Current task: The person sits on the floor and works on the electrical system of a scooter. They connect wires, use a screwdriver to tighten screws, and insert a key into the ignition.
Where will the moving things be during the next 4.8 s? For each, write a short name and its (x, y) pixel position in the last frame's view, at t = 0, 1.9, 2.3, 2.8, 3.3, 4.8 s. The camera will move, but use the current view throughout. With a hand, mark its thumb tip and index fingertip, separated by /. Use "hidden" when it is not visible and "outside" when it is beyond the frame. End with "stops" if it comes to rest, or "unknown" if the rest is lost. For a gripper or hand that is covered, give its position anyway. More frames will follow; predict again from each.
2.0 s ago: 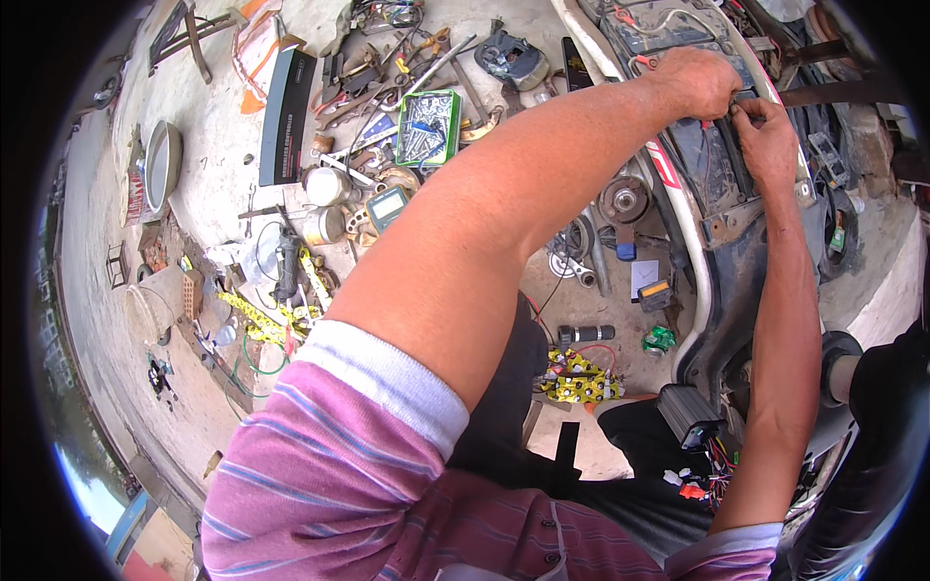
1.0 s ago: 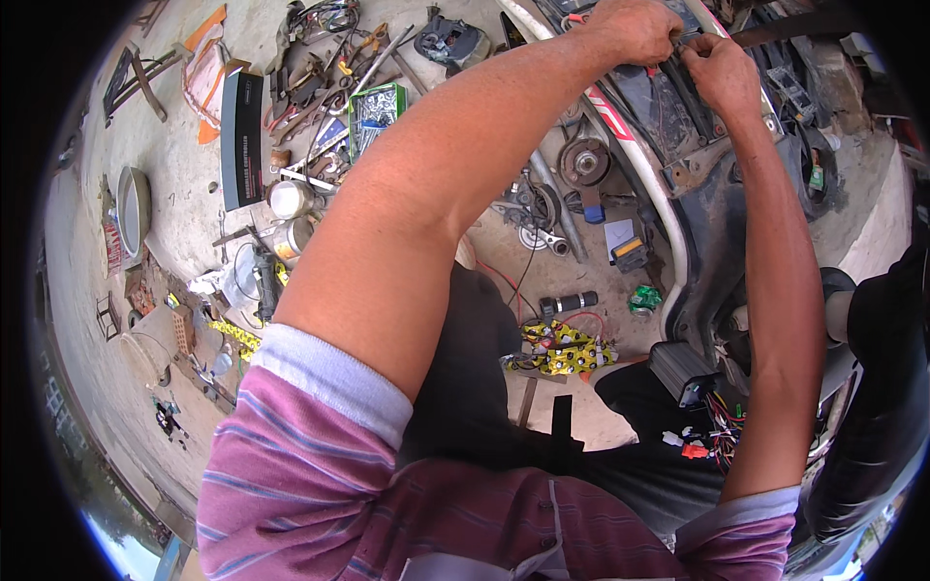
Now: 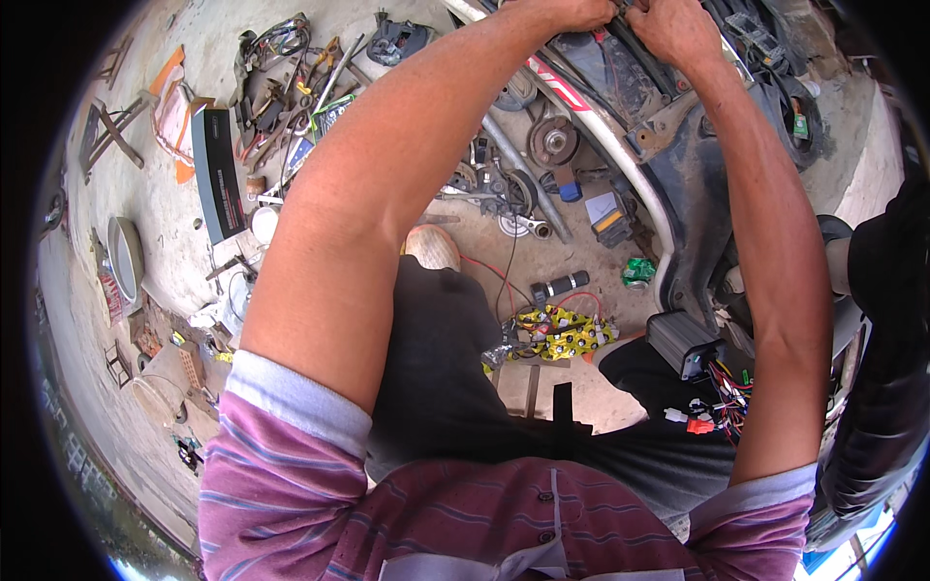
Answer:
yellow-handled screwdriver: hidden hidden hidden hidden (394, 248) outside
left hand: (605, 5)/outside (607, 4)/outside (607, 5)/(605, 0) (605, 10)/(608, 1) (409, 136)/(401, 123) outside
right hand: (635, 4)/(648, 13) (627, 9)/(639, 10) (635, 16)/(642, 11) (632, 19)/(638, 16) stops

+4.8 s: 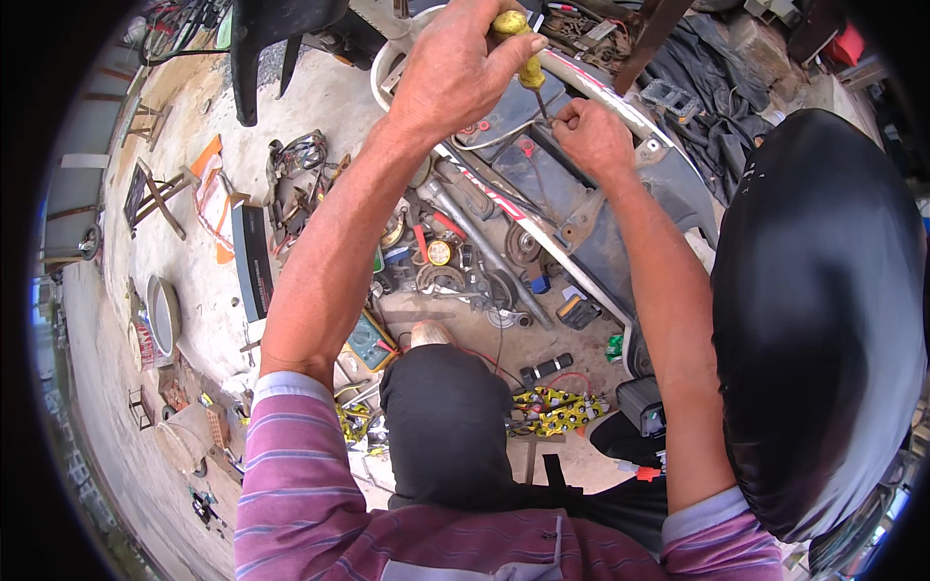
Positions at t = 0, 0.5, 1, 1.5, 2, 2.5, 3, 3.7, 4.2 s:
yellow-handled screwdriver: (529, 65) (536, 68) (540, 67) (564, 65) (560, 64) (569, 67) hidden hidden hidden
left hand: (524, 42)/(510, 27) (539, 40)/(523, 21) (540, 40)/(527, 17) (581, 42)/(557, 24) (571, 69)/(545, 46) (582, 70)/(559, 48) (581, 72)/(581, 49) (567, 65)/(561, 46) (571, 63)/(563, 43)

